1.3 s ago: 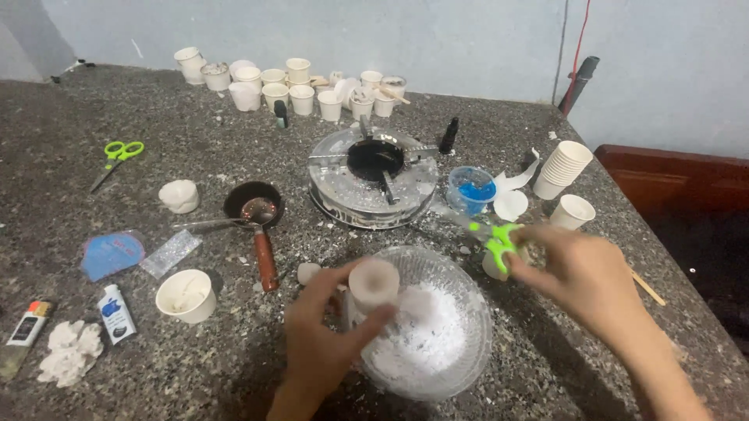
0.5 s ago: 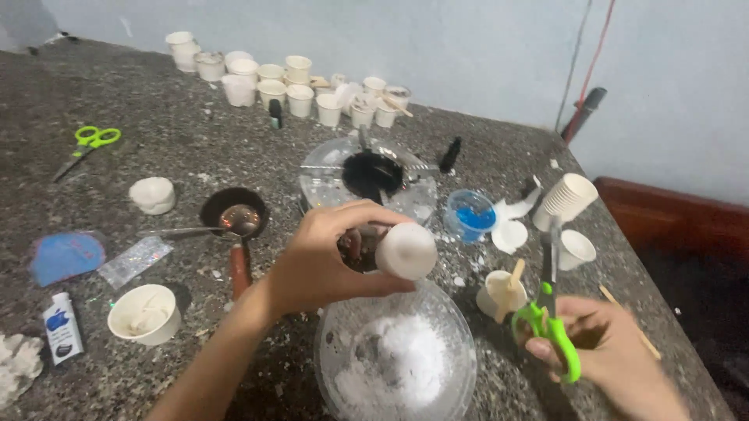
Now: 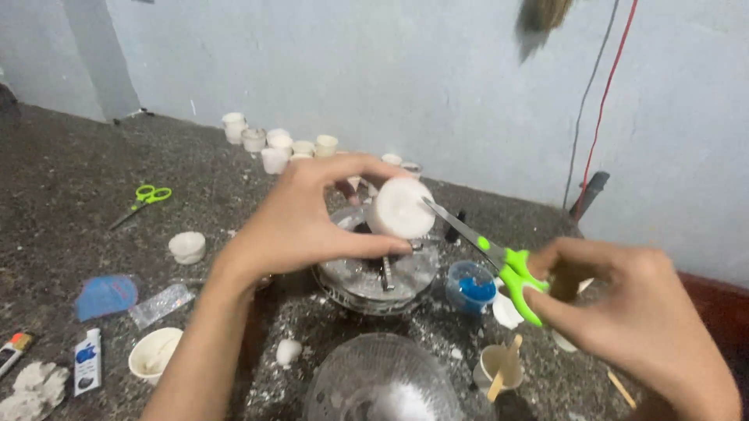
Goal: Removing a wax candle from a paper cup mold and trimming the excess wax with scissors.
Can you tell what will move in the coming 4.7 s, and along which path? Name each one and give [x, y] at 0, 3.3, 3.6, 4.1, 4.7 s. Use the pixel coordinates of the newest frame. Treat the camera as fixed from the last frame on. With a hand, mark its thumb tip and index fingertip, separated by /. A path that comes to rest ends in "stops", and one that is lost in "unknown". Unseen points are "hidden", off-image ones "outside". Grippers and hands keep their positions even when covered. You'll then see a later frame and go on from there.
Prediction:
white wax candle: [401, 209] [403, 156] stops
large green and white scissors: [496, 255] [485, 247] stops
left hand: [398, 255]/[407, 182] [429, 168]/[419, 125] [429, 168]/[423, 127] [423, 160]/[423, 124] [393, 137]/[417, 128]
right hand: [526, 294]/[534, 292] [507, 287]/[516, 281] [499, 285]/[510, 284] [503, 285]/[511, 287] [491, 291]/[510, 281]

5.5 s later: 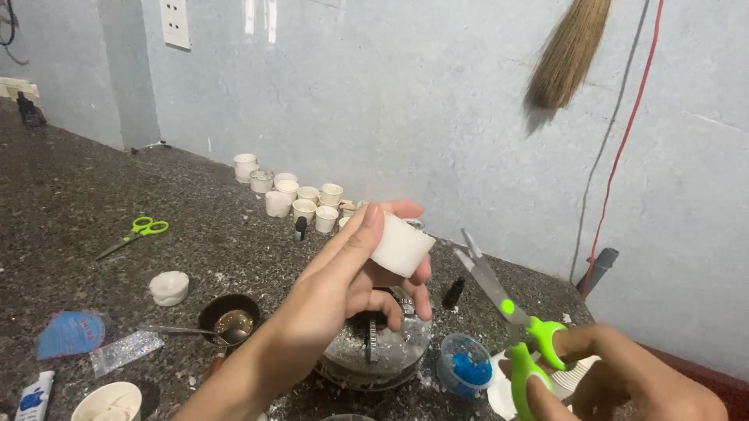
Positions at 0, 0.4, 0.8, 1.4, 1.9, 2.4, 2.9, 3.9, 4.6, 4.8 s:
white wax candle: [401, 244] [400, 241] [401, 240] [392, 231] [393, 231] [394, 232] [396, 237] [395, 240] stops
large green and white scissors: [517, 317] [487, 320] [485, 314] [481, 311] [479, 316] [476, 320] [479, 325] [481, 328] [483, 333] [483, 334]
left hand: [376, 211]/[426, 216] [373, 211]/[419, 207] [452, 294]/[418, 205] [443, 277]/[402, 198] [442, 278]/[400, 197] [442, 280]/[401, 207] [444, 281]/[398, 221] [441, 280]/[402, 226] [443, 284]/[403, 232] [444, 285]/[403, 232]
right hand: [521, 375]/[535, 379] [495, 373]/[523, 327] [482, 364]/[520, 335] [478, 369]/[520, 338] [478, 382]/[520, 348] [487, 389]/[522, 361] [487, 395]/[525, 367] [486, 393]/[520, 377] [486, 391]/[525, 376] [483, 394]/[526, 383]

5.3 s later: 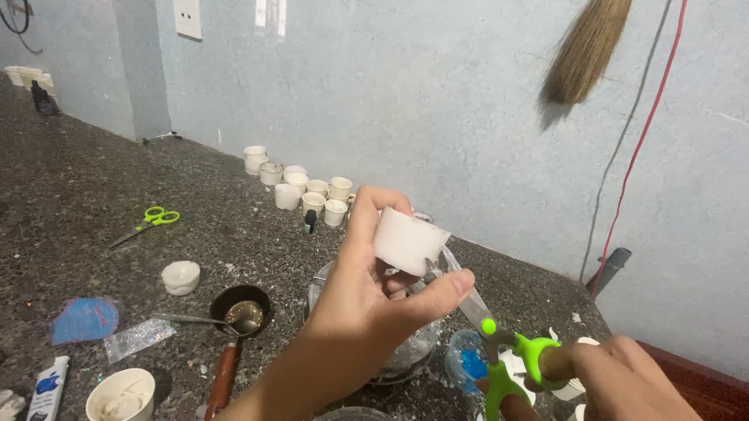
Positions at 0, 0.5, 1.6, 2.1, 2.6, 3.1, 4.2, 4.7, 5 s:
large green and white scissors: [496, 336] [498, 339] [484, 330] [492, 336] [492, 338] [494, 341] [504, 380] [498, 341] [498, 340]
left hand: [464, 280]/[417, 231] [465, 283]/[419, 236] [453, 273]/[413, 223] [457, 278]/[420, 233] [457, 278]/[417, 233] [453, 272]/[409, 241] [456, 297]/[411, 217] [468, 312]/[420, 223] [476, 309]/[424, 226]
right hand: [507, 396]/[541, 389] [510, 398]/[536, 395] [495, 393]/[528, 379] [487, 396]/[537, 398] [501, 399]/[533, 394] [507, 399]/[532, 402] [551, 408]/[588, 411] outside/[528, 384] [555, 416]/[527, 387]

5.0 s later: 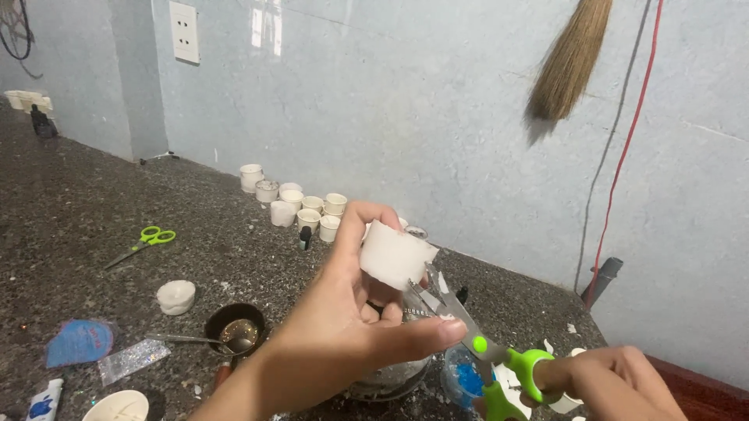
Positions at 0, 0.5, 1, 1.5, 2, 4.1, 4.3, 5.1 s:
white wax candle: [397, 255] [398, 257] [401, 263] [388, 266] [397, 256] [387, 269] [385, 267] [397, 275]
large green and white scissors: [488, 353] [483, 355] [485, 359] [483, 364] [475, 359] [484, 372] [489, 372] [489, 381]
left hand: [454, 324]/[409, 244] [452, 316]/[408, 248] [448, 311]/[410, 252] [448, 306]/[391, 260] [438, 303]/[405, 245] [440, 308]/[399, 268] [436, 315]/[404, 267] [443, 321]/[411, 269]
right hand: outside/[518, 400] [534, 413]/[527, 404] [504, 415]/[521, 419] [501, 419]/[518, 420] [502, 413]/[519, 416] outside outside outside

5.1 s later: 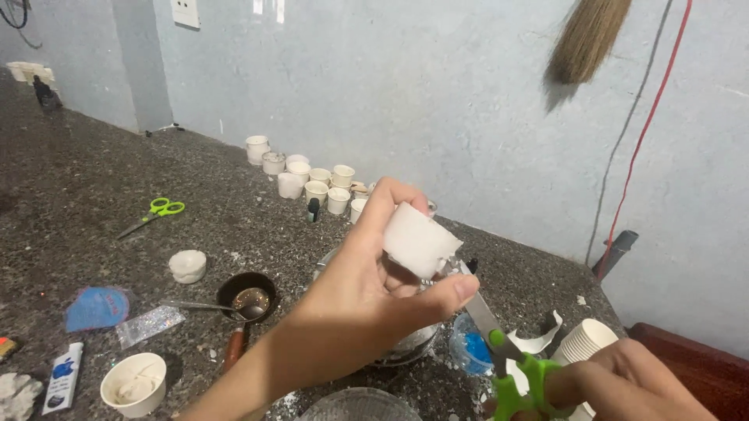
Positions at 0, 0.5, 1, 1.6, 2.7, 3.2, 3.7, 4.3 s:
white wax candle: [419, 241] [385, 247] [391, 243] [392, 242] [398, 225] [407, 230] [405, 234] [397, 232]
large green and white scissors: [504, 349] [524, 404] [487, 402] [437, 399] [475, 324] [478, 324] [481, 328] [473, 332]
left hand: [469, 286]/[432, 236] [428, 327]/[406, 248] [431, 298]/[404, 237] [434, 302]/[406, 237] [453, 298]/[401, 209] [457, 286]/[408, 220] [464, 288]/[413, 221] [451, 285]/[406, 216]
right hand: outside/[534, 418] outside unknown

